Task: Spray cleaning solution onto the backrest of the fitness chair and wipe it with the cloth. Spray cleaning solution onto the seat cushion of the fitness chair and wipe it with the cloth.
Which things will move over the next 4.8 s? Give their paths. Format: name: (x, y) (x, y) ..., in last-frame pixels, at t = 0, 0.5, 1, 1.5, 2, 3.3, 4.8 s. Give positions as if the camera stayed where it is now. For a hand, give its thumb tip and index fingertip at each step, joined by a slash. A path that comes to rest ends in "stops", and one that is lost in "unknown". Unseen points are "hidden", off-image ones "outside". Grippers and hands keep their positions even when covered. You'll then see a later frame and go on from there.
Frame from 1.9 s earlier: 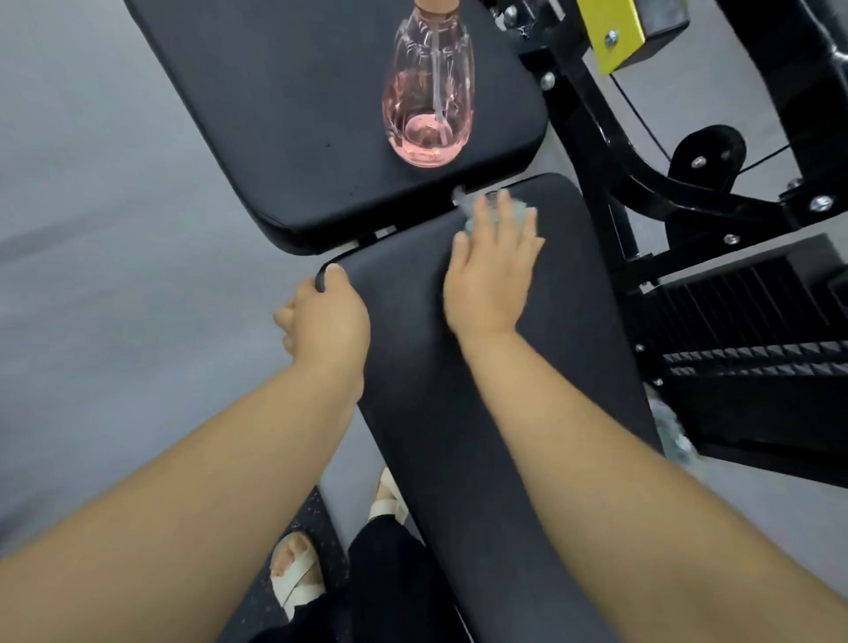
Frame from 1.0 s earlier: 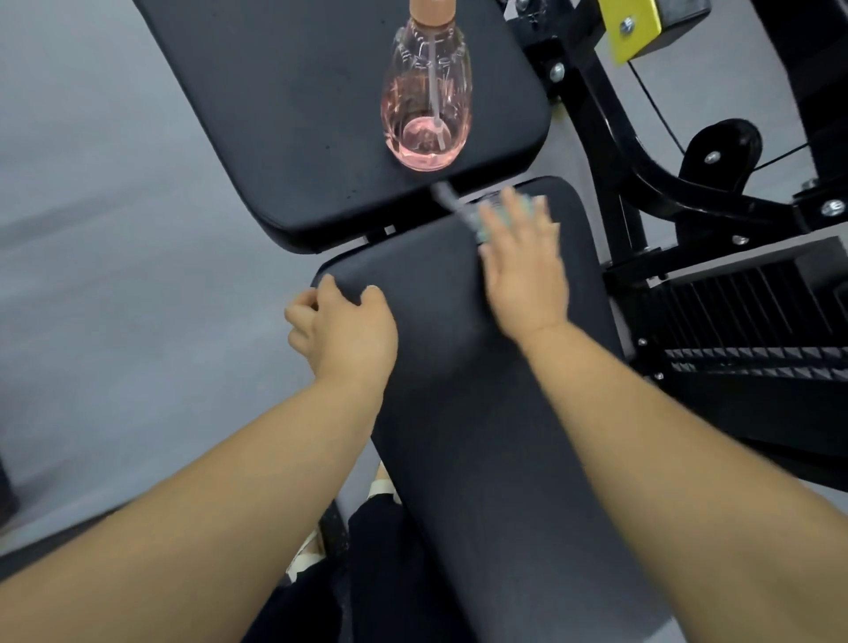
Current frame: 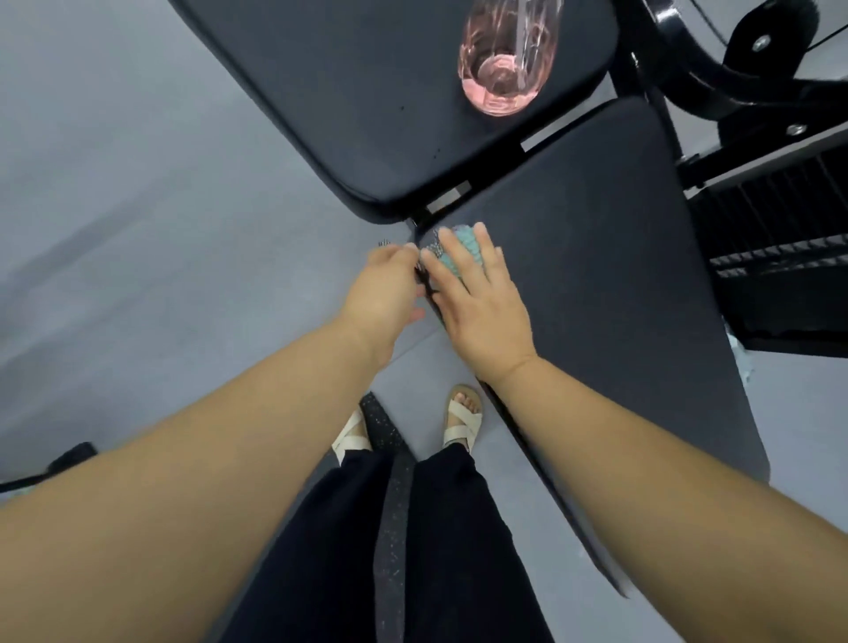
pink spray bottle: (509, 42) (509, 42) (509, 42) (509, 42) (514, 28) (542, 210) outside
teal cleaning cloth: (457, 251) (514, 200) (621, 140) (485, 156) (341, 58) (289, 144) (268, 22)
left hand: (411, 246)/(418, 249) (452, 216)/(444, 212) (507, 158)/(505, 171) (499, 110)/(507, 155) (348, 19)/(339, 10) (279, 107)/(308, 82) outside
right hand: (443, 287)/(432, 253) (499, 226)/(492, 197) (598, 147)/(620, 111) (452, 149)/(482, 109) outside (510, 70)/(501, 68) outside

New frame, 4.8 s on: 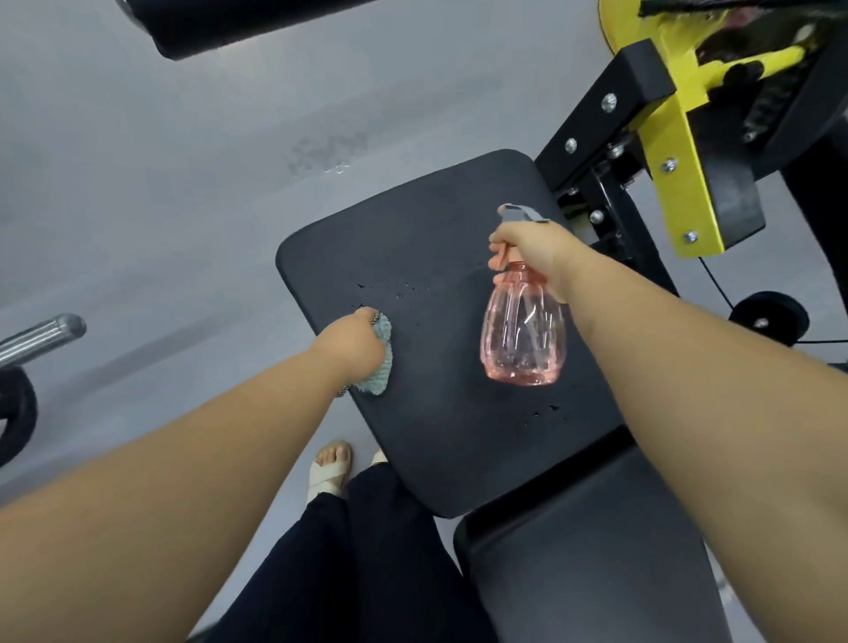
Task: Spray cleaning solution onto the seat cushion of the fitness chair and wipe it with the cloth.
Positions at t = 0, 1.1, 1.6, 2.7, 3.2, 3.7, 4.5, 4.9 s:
pink spray bottle: (523, 312) (470, 477) (407, 490) (700, 277) (671, 230) (672, 224) (650, 245) (650, 245)
teal cleaning cloth: (374, 354) (413, 383) (390, 390) (535, 286) (537, 290) (542, 284) (499, 389) (420, 432)
left hand: (366, 336)/(371, 307) (418, 369)/(427, 336) (391, 374)/(407, 336) (534, 269)/(536, 256) (542, 270)/(541, 257) (545, 268)/(543, 250) (430, 368)/(439, 352) (382, 415)/(393, 376)
right hand: (493, 241)/(488, 239) (514, 410)/(521, 429) (448, 422)/(450, 430) (767, 215)/(749, 258) (700, 203)/(709, 205) (687, 230)/(711, 223) (481, 412)/(499, 369) (395, 447)/(405, 415)

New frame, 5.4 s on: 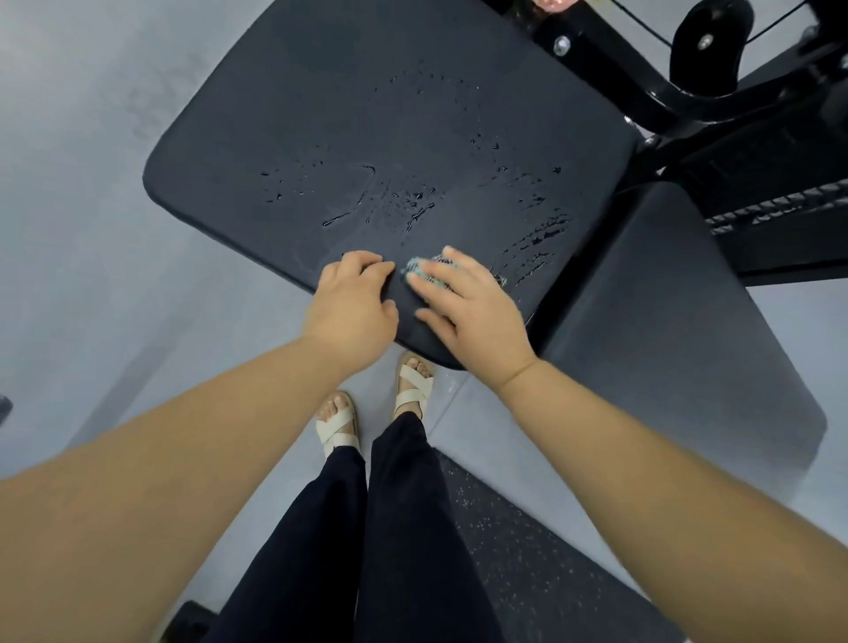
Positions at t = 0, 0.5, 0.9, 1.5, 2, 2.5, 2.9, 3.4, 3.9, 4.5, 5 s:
teal cleaning cloth: (432, 277) (465, 309) (535, 173) (476, 193) (444, 168) (424, 138) (454, 97) (427, 158) (393, 127) (347, 138) (297, 204)
left hand: (387, 292)/(388, 251) (415, 275)/(414, 233) (440, 252)/(439, 202) (429, 244)/(439, 197) (402, 233)/(417, 203) (345, 255)/(311, 206) (332, 268)/(309, 205) (285, 286)/(277, 238) (274, 288)/(273, 234) (266, 270)/(276, 233) (264, 216)/(258, 178)
right hand: (422, 305)/(413, 279) (441, 328)/(420, 317) (531, 195)/(519, 170) (481, 213)/(458, 193) (457, 201)/(427, 174) (428, 187)/(405, 145) (459, 116)/(441, 95) (439, 178)/(414, 162) (393, 139)/(369, 126) (338, 184)/(333, 144) (310, 214)/(294, 222)

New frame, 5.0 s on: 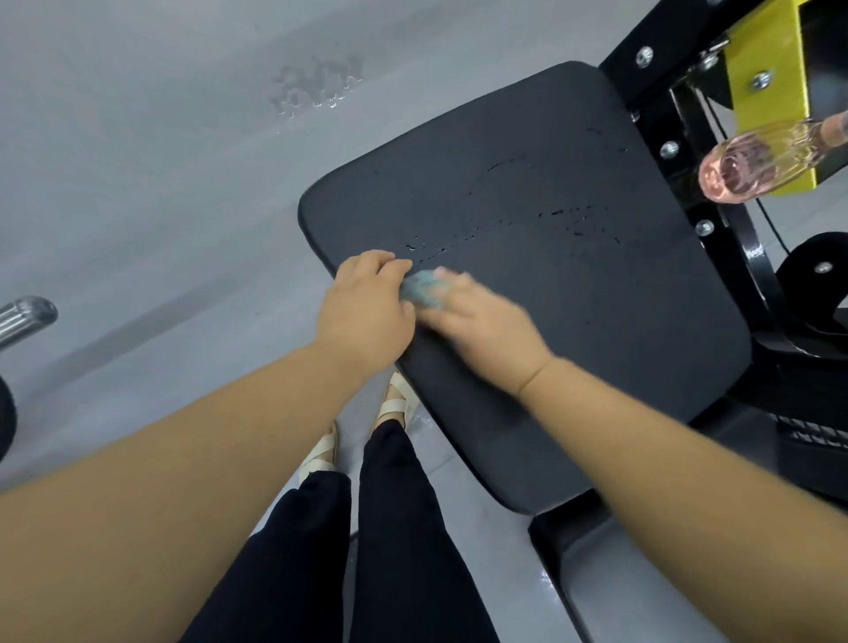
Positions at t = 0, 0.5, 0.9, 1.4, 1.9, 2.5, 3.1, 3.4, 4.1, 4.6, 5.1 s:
teal cleaning cloth: (427, 289) (501, 258) (540, 240) (565, 214) (582, 216) (491, 196) (519, 124) (491, 105) (486, 139) (385, 251) (383, 291)
left hand: (396, 294)/(403, 251) (466, 264)/(474, 225) (501, 261)/(507, 218) (495, 258)/(508, 213) (498, 261)/(506, 217) (447, 210)/(428, 158) (456, 221)/(419, 161) (456, 225)/(418, 168) (457, 221)/(420, 161) (344, 232)/(348, 195) (306, 258)/(333, 205)
right hand: (436, 306)/(414, 300) (527, 289)/(495, 256) (529, 264)/(528, 242) (562, 245)/(543, 221) (574, 241)/(556, 219) (504, 226)/(483, 209) (538, 137)/(511, 127) (495, 133)/(478, 110) (506, 159)/(480, 148) (408, 268)/(382, 260) (411, 315)/(380, 299)

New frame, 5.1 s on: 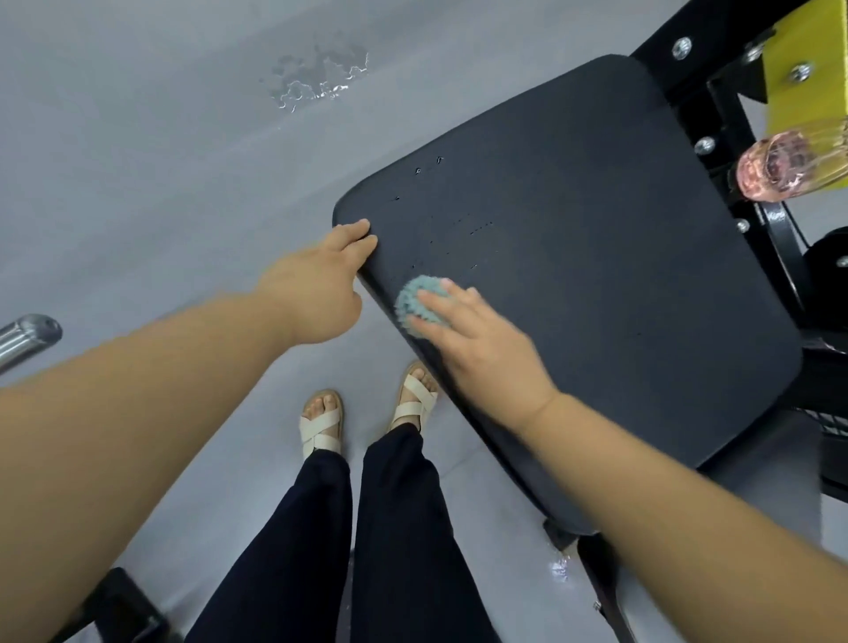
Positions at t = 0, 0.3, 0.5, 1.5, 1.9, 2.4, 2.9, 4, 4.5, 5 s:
teal cleaning cloth: (425, 306) (505, 222) (408, 274) (364, 260) (428, 210) (401, 193) (386, 221) (420, 155) (481, 129) (465, 124)
left hand: (346, 276)/(371, 216) (343, 282)/(371, 217) (355, 282)/(367, 226) (340, 255)/(341, 218) (359, 259)/(354, 223) (370, 235)/(361, 199) (429, 247)/(387, 178) (429, 134)/(423, 151) (502, 95)/(483, 116) (482, 106)/(478, 126)
right hand: (456, 331)/(422, 314) (488, 254)/(481, 228) (430, 300)/(405, 283) (383, 293)/(351, 278) (413, 250)/(411, 216) (393, 234)/(387, 195) (482, 189)/(482, 160) (474, 197)/(478, 172) (525, 162)/(522, 149) (611, 161)/(619, 142)

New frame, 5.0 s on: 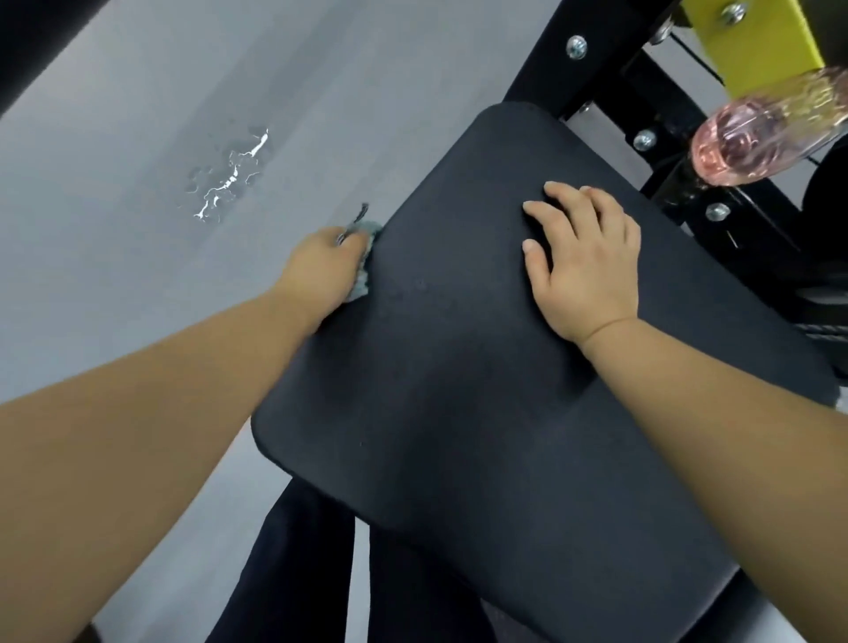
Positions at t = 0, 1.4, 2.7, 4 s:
teal cleaning cloth: (358, 259) (507, 113) (598, 162) (694, 229)
left hand: (370, 229)/(371, 256) (516, 85)/(507, 115) (615, 154)/(586, 148) (708, 223)/(671, 218)
right hand: (533, 237)/(536, 205) (531, 240)/(534, 210) (714, 329)/(706, 305) (792, 335)/(758, 322)

